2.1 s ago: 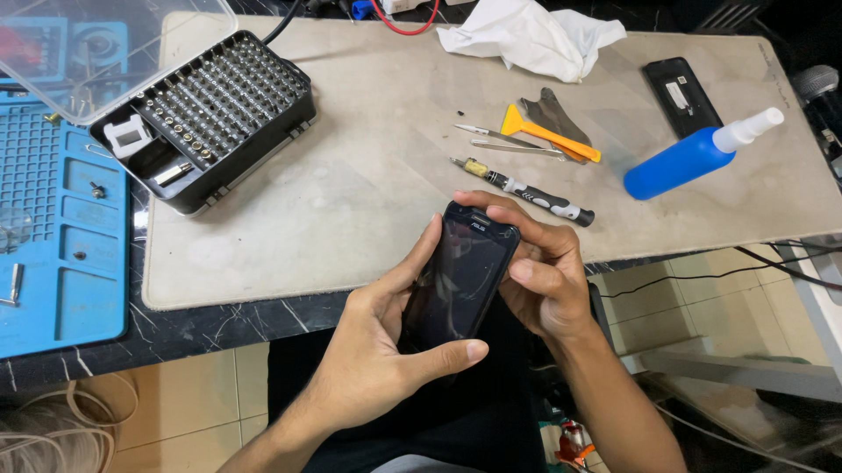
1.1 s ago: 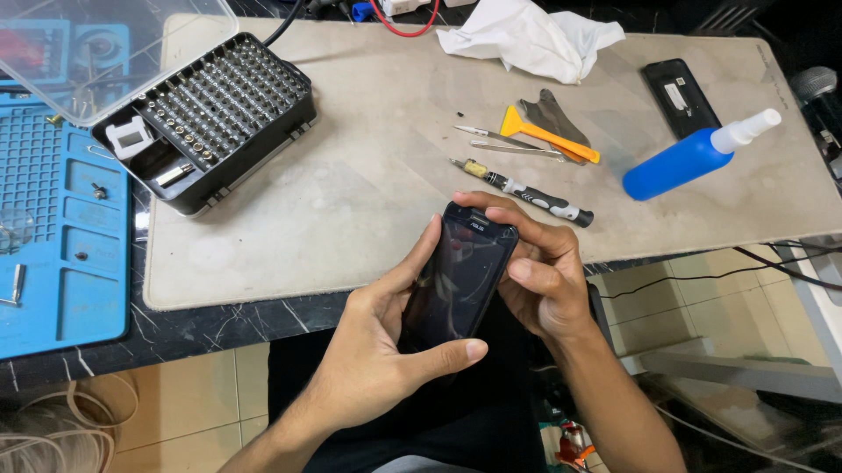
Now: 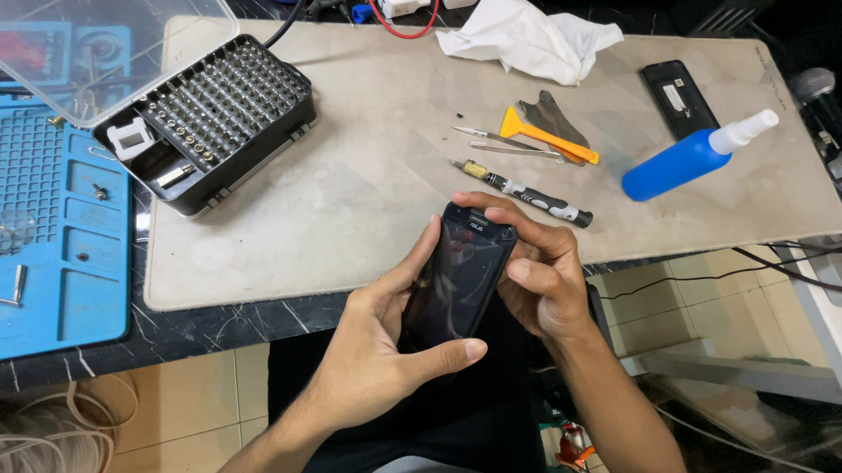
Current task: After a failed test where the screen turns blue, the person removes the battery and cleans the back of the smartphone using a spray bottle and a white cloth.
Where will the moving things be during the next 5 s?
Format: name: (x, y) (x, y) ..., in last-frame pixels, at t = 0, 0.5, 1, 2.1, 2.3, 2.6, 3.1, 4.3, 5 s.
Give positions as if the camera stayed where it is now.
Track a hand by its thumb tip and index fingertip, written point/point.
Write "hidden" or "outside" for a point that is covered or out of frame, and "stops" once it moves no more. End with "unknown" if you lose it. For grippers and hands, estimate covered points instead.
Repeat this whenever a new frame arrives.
black ASUS smartphone: (457, 280) (457, 280) (456, 281) (458, 282) (458, 282) (456, 282) (445, 281) (455, 268) (470, 307)
left hand: (482, 354)/(441, 226) (482, 352)/(441, 225) (481, 353)/(441, 225) (482, 357)/(442, 227) (481, 356)/(443, 229) (490, 353)/(433, 229) (488, 335)/(407, 234) (473, 342)/(420, 223) (448, 442)/(480, 261)
right hand: (512, 274)/(490, 225) (513, 273)/(491, 224) (513, 274)/(490, 223) (516, 277)/(490, 225) (515, 277)/(490, 225) (512, 269)/(485, 225) (494, 249)/(457, 208) (514, 238)/(485, 186) (483, 301)/(473, 222)

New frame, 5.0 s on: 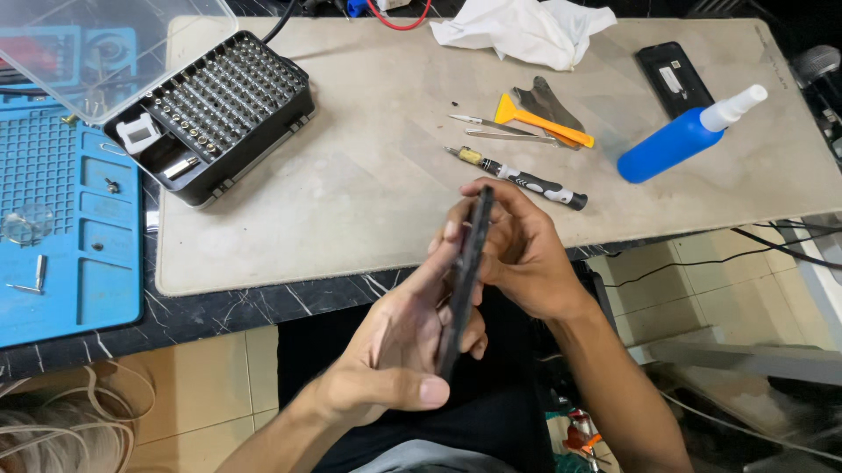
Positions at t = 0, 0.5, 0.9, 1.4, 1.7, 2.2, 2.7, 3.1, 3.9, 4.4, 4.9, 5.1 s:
black ASUS smartphone: (464, 282) (455, 272) (449, 254) (386, 210) stops
black and gray precision screwdriver: (517, 177) (517, 177) (517, 177) (526, 172) (539, 171) (503, 218) (456, 249) (454, 244) (464, 243) stops
left hand: (440, 399)/(473, 238) (464, 312)/(498, 306) (452, 312)/(435, 235) (402, 241)/(364, 209) (402, 230)/(357, 236) (429, 241)/(440, 224) (384, 267)/(385, 261) (363, 260)/(356, 266) (365, 257)/(368, 249) (365, 252)/(369, 247) (369, 255)/(370, 250) (373, 259)/(374, 253)
right hand: (476, 276)/(466, 201) (479, 258)/(483, 198) (464, 305)/(440, 200) (524, 189)/(532, 174) (537, 190)/(548, 174) (490, 230)/(499, 217) (468, 257)/(461, 254) (471, 249)/(469, 249) (480, 246)/(490, 249) (478, 245)/(489, 245) (476, 248)/(488, 246) (470, 255)/(485, 240)

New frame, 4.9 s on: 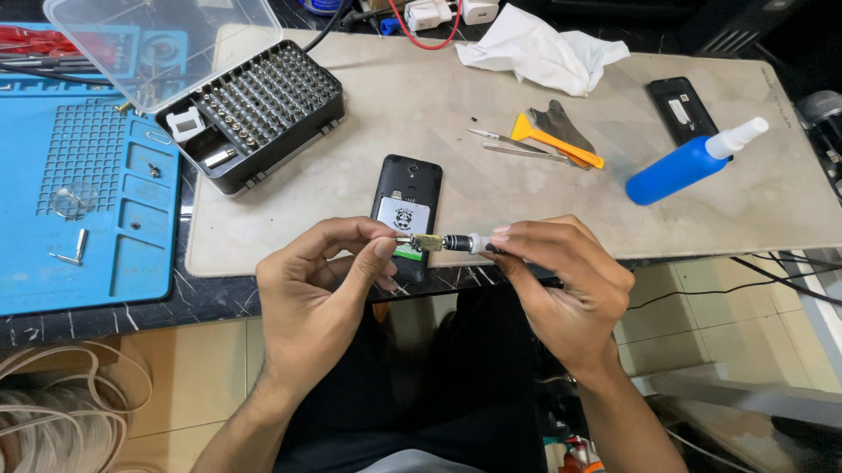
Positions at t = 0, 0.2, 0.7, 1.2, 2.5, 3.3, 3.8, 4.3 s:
black ASUS smartphone: (404, 217) (404, 217) (404, 217) (376, 208) (438, 262) stops
black and gray precision screwdriver: (479, 243) (479, 244) (515, 195) stops
left hand: (389, 248)/(390, 245) (393, 252)/(394, 248) (465, 264)/(354, 177) (401, 253)/(340, 152) (395, 238)/(480, 242) (394, 237)/(477, 243) (396, 239)/(480, 247) (399, 237)/(474, 230)
right hand: (488, 251)/(500, 248) (483, 257)/(497, 244) (513, 209)/(522, 194) (516, 207)/(521, 196) (461, 270)/(476, 192) (462, 270)/(476, 192) (462, 272)/(480, 194) (465, 265)/(477, 195)

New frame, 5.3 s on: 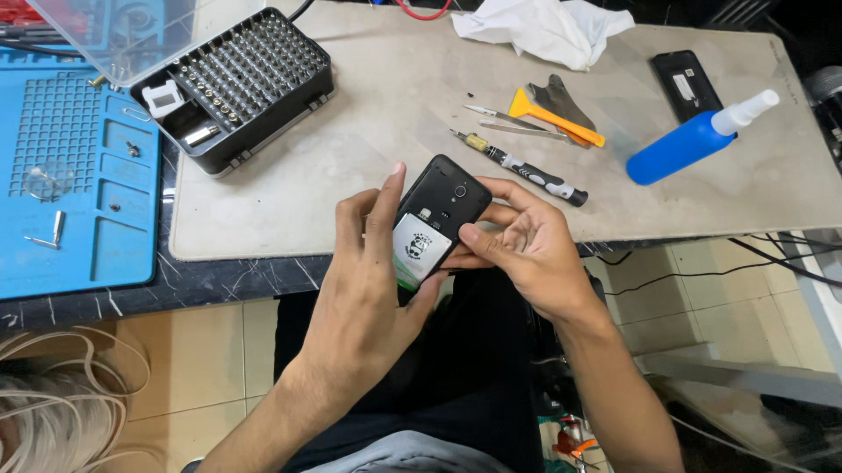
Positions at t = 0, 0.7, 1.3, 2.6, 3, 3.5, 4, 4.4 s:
black ASUS smartphone: (430, 227) (398, 201) (392, 194) (396, 204) (383, 214) (417, 217) (460, 245) (471, 254)
black and gray precision screwdriver: (521, 168) (513, 168) (487, 219) (511, 170) (511, 163) (500, 166) stops
left hand: (434, 282)/(398, 175) (409, 242)/(371, 160) (386, 221)/(381, 198) (406, 244)/(363, 165) (395, 259)/(355, 158) (436, 266)/(391, 204) (461, 278)/(438, 238) (469, 288)/(469, 238)
right hand: (464, 240)/(462, 194) (511, 179)/(517, 171) (494, 235)/(487, 217) (515, 196)/(518, 166) (519, 183)/(514, 160) (509, 184)/(500, 162) (468, 252)/(482, 181) (486, 267)/(490, 201)

